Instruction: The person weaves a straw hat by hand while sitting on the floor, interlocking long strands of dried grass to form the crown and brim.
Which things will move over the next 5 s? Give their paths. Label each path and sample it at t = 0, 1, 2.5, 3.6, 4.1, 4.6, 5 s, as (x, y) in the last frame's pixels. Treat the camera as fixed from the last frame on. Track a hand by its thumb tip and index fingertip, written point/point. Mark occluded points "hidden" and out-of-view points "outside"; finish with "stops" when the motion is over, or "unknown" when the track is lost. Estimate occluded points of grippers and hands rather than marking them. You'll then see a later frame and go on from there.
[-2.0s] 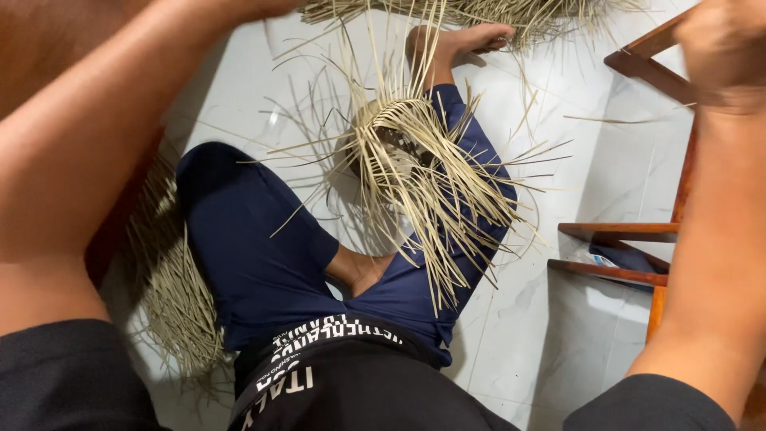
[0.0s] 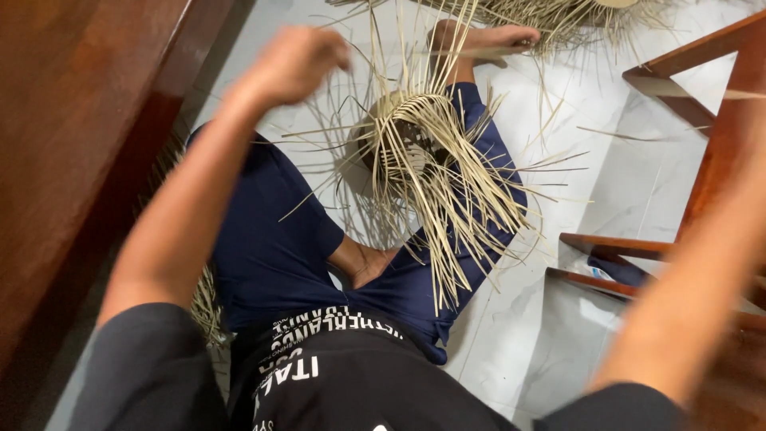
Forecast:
left hand: (338, 54)/(352, 69) (297, 120)/(299, 122) (389, 126)/(392, 125) stops
right hand: (742, 49)/(739, 39) (415, 126)/(416, 124) (398, 134)/(405, 142) (392, 121)/(397, 111) (398, 120)/(398, 112) stops

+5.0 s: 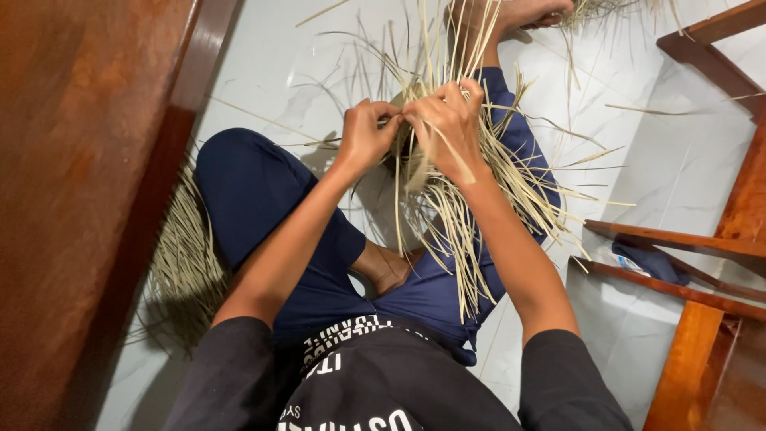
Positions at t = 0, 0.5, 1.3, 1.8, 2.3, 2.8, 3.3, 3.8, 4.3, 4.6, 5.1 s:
partly woven straw hat: (433, 129) (432, 128) (438, 132) (438, 130) (441, 131) (442, 135) (441, 134) (432, 133) (432, 133) (442, 138) (451, 141)
small metal clip: hidden hidden hidden hidden hidden hidden hidden hidden (376, 119) (458, 196) (535, 269)
left hand: (401, 116)/(406, 120) (403, 113)/(406, 124) (407, 118)/(398, 125) (410, 118)/(404, 128) (418, 114)/(401, 126) (418, 107)/(410, 119) (417, 108)/(409, 123) (401, 85)/(390, 116) (364, 113)/(356, 127) (421, 118)/(396, 127) (426, 118)/(418, 124)
right hand: (406, 112)/(409, 110) (414, 123)/(405, 121) (418, 123)/(419, 127) (422, 105)/(425, 104) (423, 151)/(419, 142) (412, 254)/(409, 251) (412, 251)/(416, 268) (512, 188)/(499, 191) (394, 126)/(383, 119) (655, 158)/(623, 126) (545, 268)/(545, 252)

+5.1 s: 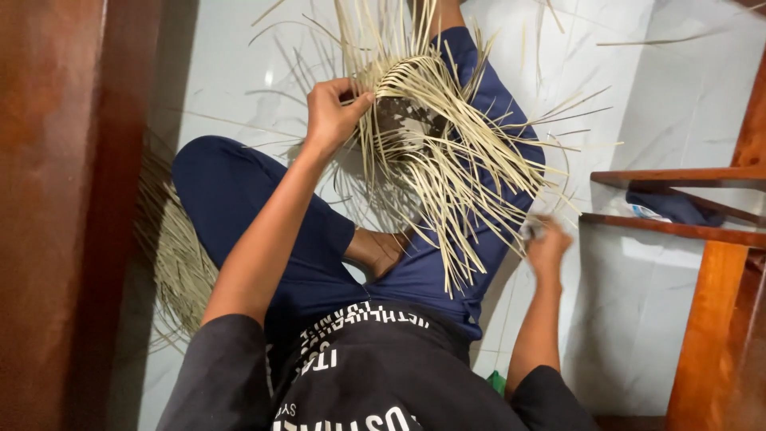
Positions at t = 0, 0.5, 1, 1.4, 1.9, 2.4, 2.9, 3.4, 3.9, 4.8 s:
partly woven straw hat: (405, 110) (385, 107) (394, 114) (389, 116) (380, 110) stops
left hand: (373, 91)/(367, 99) (363, 101)/(357, 100) (344, 105)/(343, 106) (322, 113)/(322, 114) (335, 104)/(331, 114) (331, 103)/(334, 101) (334, 99)/(337, 103) (335, 99)/(339, 101) (339, 93)/(339, 108) (342, 95)/(339, 112)
right hand: (541, 227)/(539, 211) (377, 118)/(363, 126) (274, 122)/(273, 126) (246, 151)/(238, 151) (365, 124)/(339, 100) (328, 96)/(337, 91) (331, 96)/(345, 92) (338, 94)/(332, 87) (351, 99)/(337, 98) (347, 101)/(342, 92)

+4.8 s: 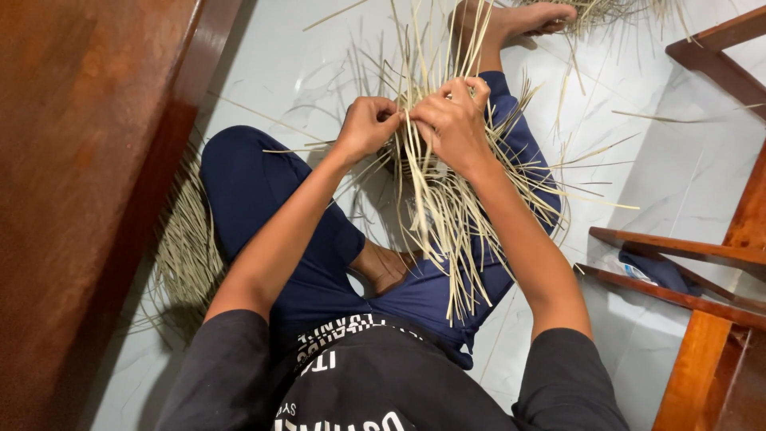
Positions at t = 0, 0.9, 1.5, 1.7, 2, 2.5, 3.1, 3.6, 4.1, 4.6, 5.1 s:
left hand: (402, 113)/(396, 129) (405, 115)/(399, 125) (410, 111)/(399, 124) (409, 113)/(407, 122) (408, 117)/(407, 119) (416, 92)/(385, 118) (403, 118)/(389, 124) (418, 115)/(407, 125) (410, 117)/(398, 123) (414, 117)/(405, 115) (396, 112)/(384, 114)
right hand: (409, 120)/(408, 112) (422, 119)/(415, 120) (407, 98)/(414, 94) (413, 101)/(422, 103) (415, 143)/(418, 131) (413, 166)/(395, 172) (418, 124)/(423, 125) (444, 75)/(440, 64) unknown

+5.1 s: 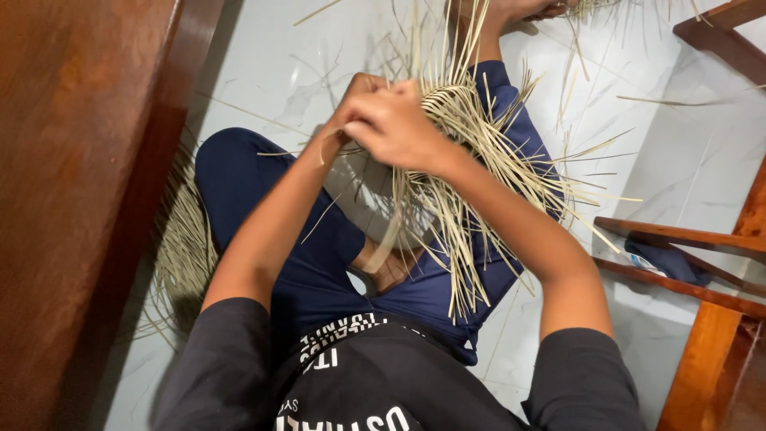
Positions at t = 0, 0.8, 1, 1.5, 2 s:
right hand: (344, 122)/(343, 131) (408, 138)/(390, 100) (385, 111)/(391, 102) (381, 87)/(396, 82) (398, 103)/(390, 100)

